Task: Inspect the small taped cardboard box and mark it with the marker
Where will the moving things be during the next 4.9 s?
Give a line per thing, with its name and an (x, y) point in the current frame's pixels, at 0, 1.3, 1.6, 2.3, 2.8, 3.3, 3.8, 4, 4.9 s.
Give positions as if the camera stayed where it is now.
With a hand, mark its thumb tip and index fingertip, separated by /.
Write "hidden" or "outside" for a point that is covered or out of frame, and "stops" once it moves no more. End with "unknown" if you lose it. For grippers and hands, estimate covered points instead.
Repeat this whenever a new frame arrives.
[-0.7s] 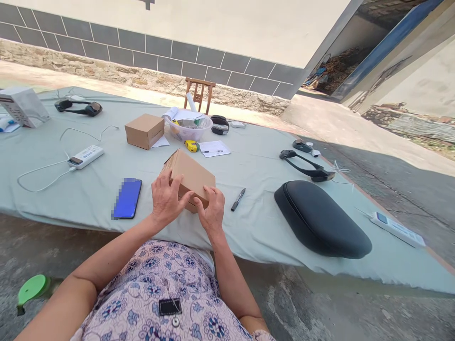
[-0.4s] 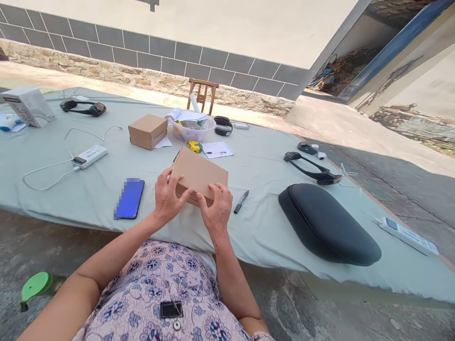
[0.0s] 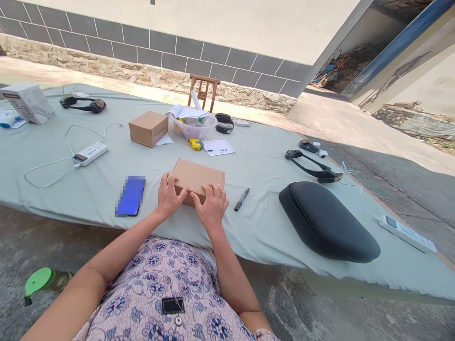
small taped cardboard box: (198, 181) (203, 189) (201, 188) (201, 188) (199, 187) (198, 188) (197, 187) (196, 187) (189, 180)
left hand: (184, 188)/(178, 181) (188, 198)/(191, 187) (189, 201)/(190, 188) (188, 202)/(190, 190) (193, 201)/(187, 190) (190, 202)/(186, 190) (181, 203)/(183, 190) (178, 202)/(181, 189) (168, 204)/(173, 194)
right hand: (194, 193)/(202, 187) (185, 215)/(188, 198) (214, 208)/(215, 199) (210, 208)/(214, 202) (198, 203)/(212, 200) (217, 212)/(219, 204) (213, 212)/(213, 207) (211, 214)/(212, 208) (192, 200)/(190, 192)

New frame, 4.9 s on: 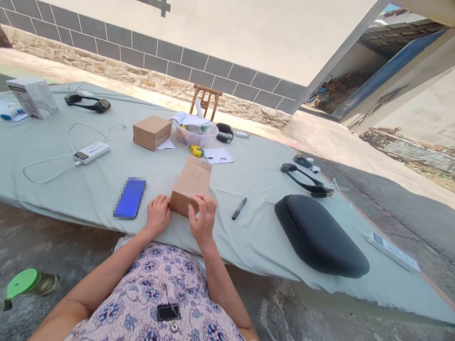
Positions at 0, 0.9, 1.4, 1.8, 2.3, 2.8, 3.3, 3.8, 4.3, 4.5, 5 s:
small taped cardboard box: (191, 185) (191, 186) (191, 185) (189, 184) (196, 188) (198, 187) (203, 188) (197, 186) stops
left hand: (167, 207)/(172, 198) (182, 197)/(178, 182) (179, 197)/(175, 181) (179, 199)/(171, 183) (171, 196)/(168, 182) (185, 191)/(188, 184) (180, 192)/(185, 186) (170, 192)/(176, 192) (169, 189)/(171, 181) (187, 193)/(185, 180) (187, 195)/(186, 186)
right hand: (193, 205)/(191, 197) (200, 203)/(194, 199) (191, 214)/(193, 213) (201, 215)/(200, 213) (203, 208)/(203, 206) (204, 211)/(210, 201) (212, 214)/(216, 206) (206, 205)/(204, 198) (199, 202)/(197, 194) (197, 198)/(197, 195) (204, 205)/(201, 195)

